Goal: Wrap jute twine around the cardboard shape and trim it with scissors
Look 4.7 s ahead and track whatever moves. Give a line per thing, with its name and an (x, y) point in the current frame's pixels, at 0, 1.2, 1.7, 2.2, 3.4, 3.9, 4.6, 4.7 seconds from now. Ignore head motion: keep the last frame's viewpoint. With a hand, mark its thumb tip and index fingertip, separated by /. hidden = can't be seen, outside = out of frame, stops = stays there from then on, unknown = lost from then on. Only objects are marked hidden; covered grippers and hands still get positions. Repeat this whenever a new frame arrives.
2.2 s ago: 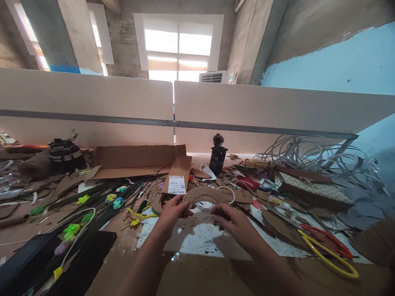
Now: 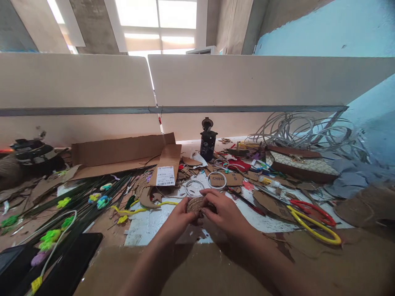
right hand: (206, 208)/(204, 210) (207, 207)/(207, 201) (204, 207)/(205, 203) (206, 208)/(205, 202) (203, 211)/(204, 205) (208, 206)/(207, 200) stops

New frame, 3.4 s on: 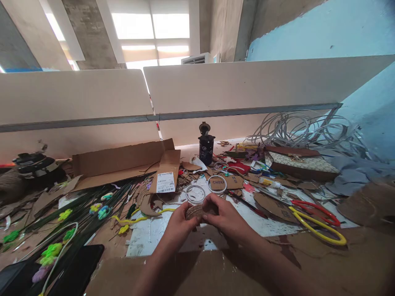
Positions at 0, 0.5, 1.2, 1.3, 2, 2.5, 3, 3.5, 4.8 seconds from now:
left hand: (204, 217)/(198, 214) (199, 220)/(198, 209) (203, 218)/(199, 211) (199, 215)/(194, 210) (200, 217)/(197, 214) (196, 216)/(194, 211) (197, 215)/(193, 211) (199, 213)/(197, 210) (203, 213)/(197, 210)
right hand: (204, 217)/(205, 210) (208, 212)/(208, 205) (209, 215)/(205, 207) (209, 214)/(206, 204) (207, 216)/(206, 210) (208, 216)/(204, 210) (210, 213)/(207, 212) (211, 210)/(207, 212) (207, 211)/(208, 207)

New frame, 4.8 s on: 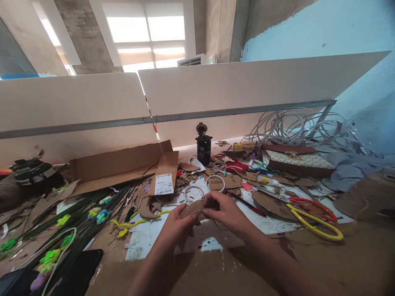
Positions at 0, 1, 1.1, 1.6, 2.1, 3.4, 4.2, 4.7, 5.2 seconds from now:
left hand: (201, 213)/(195, 211) (201, 215)/(197, 213) (202, 216)/(198, 214) (196, 212)/(193, 207) (198, 213)/(194, 208) (202, 215)/(198, 211) (192, 210)/(188, 204) (193, 209)/(190, 204) (199, 211)/(194, 208)
right hand: (206, 211)/(206, 207) (205, 213)/(203, 207) (205, 214)/(204, 208) (206, 213)/(205, 213) (207, 211)/(205, 213) (207, 213)/(205, 211) (206, 204)/(208, 191) (207, 209)/(205, 201) (206, 211)/(206, 214)

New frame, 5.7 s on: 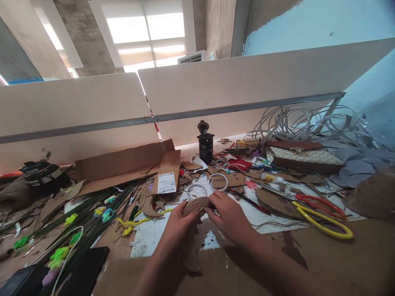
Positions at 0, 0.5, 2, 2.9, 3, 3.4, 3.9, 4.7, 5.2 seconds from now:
twine-covered cardboard crescent: (194, 207) (195, 208) (194, 215) (193, 217) (193, 217) (193, 225) (194, 230) stops
left hand: (204, 211)/(199, 207) (203, 211)/(199, 206) (207, 213)/(198, 211) (205, 215)/(198, 211) (204, 215)/(199, 211) (202, 213)/(199, 208) (206, 213)/(200, 210) (204, 210)/(201, 207) (207, 212)/(203, 214)
right hand: (209, 207)/(209, 210) (211, 209)/(211, 212) (208, 212)/(203, 202) (207, 212)/(200, 206) (207, 211)/(201, 205) (204, 212)/(201, 202) (204, 216)/(202, 209) (204, 206)/(206, 210) (204, 211)/(205, 213)

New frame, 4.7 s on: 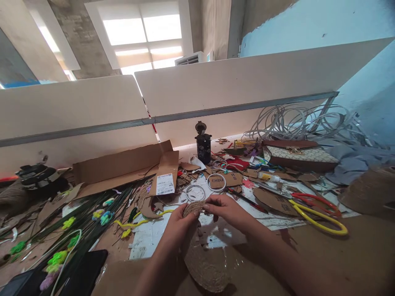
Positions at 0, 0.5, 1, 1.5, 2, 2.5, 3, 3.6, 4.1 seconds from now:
twine-covered cardboard crescent: (191, 232) (193, 233) (195, 209) (204, 217) (200, 211) (199, 210) (221, 239) (231, 250) (237, 260)
red and yellow scissors: (310, 209) (310, 209) (310, 209) (297, 202) (304, 204) (339, 176) outside (298, 289) (290, 279)
left hand: (202, 211)/(199, 208) (205, 213)/(202, 214) (205, 209)/(201, 205) (218, 217)/(215, 212) (211, 211)/(208, 205) (210, 209)/(207, 202) (226, 216)/(224, 198) (245, 221)/(235, 198) (247, 244)/(243, 227)
right hand: (202, 207)/(204, 211) (203, 211)/(204, 213) (286, 200)/(276, 193) (300, 205)/(291, 186) (293, 193)/(295, 187) (337, 174)/(331, 159) (338, 295)/(321, 265) outside/(304, 272) outside/(288, 276)

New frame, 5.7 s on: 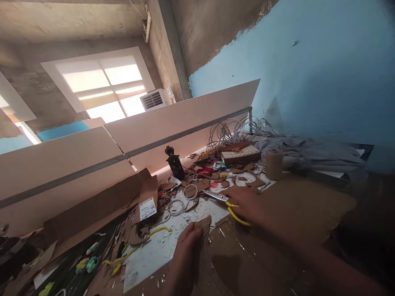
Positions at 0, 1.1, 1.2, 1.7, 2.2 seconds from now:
twine-covered cardboard crescent: (201, 232) (203, 223) (203, 222) (179, 238) (193, 234)
red and yellow scissors: (233, 208) (229, 186) stops
left hand: (204, 226)/(206, 223) (197, 225)/(200, 231) (199, 231)/(201, 235) (180, 239)/(181, 241) (201, 220)/(195, 206)
right hand: (233, 202)/(223, 194) (212, 222)/(213, 223) (214, 217)/(213, 218) (246, 210)/(234, 207) (236, 190)/(233, 191)

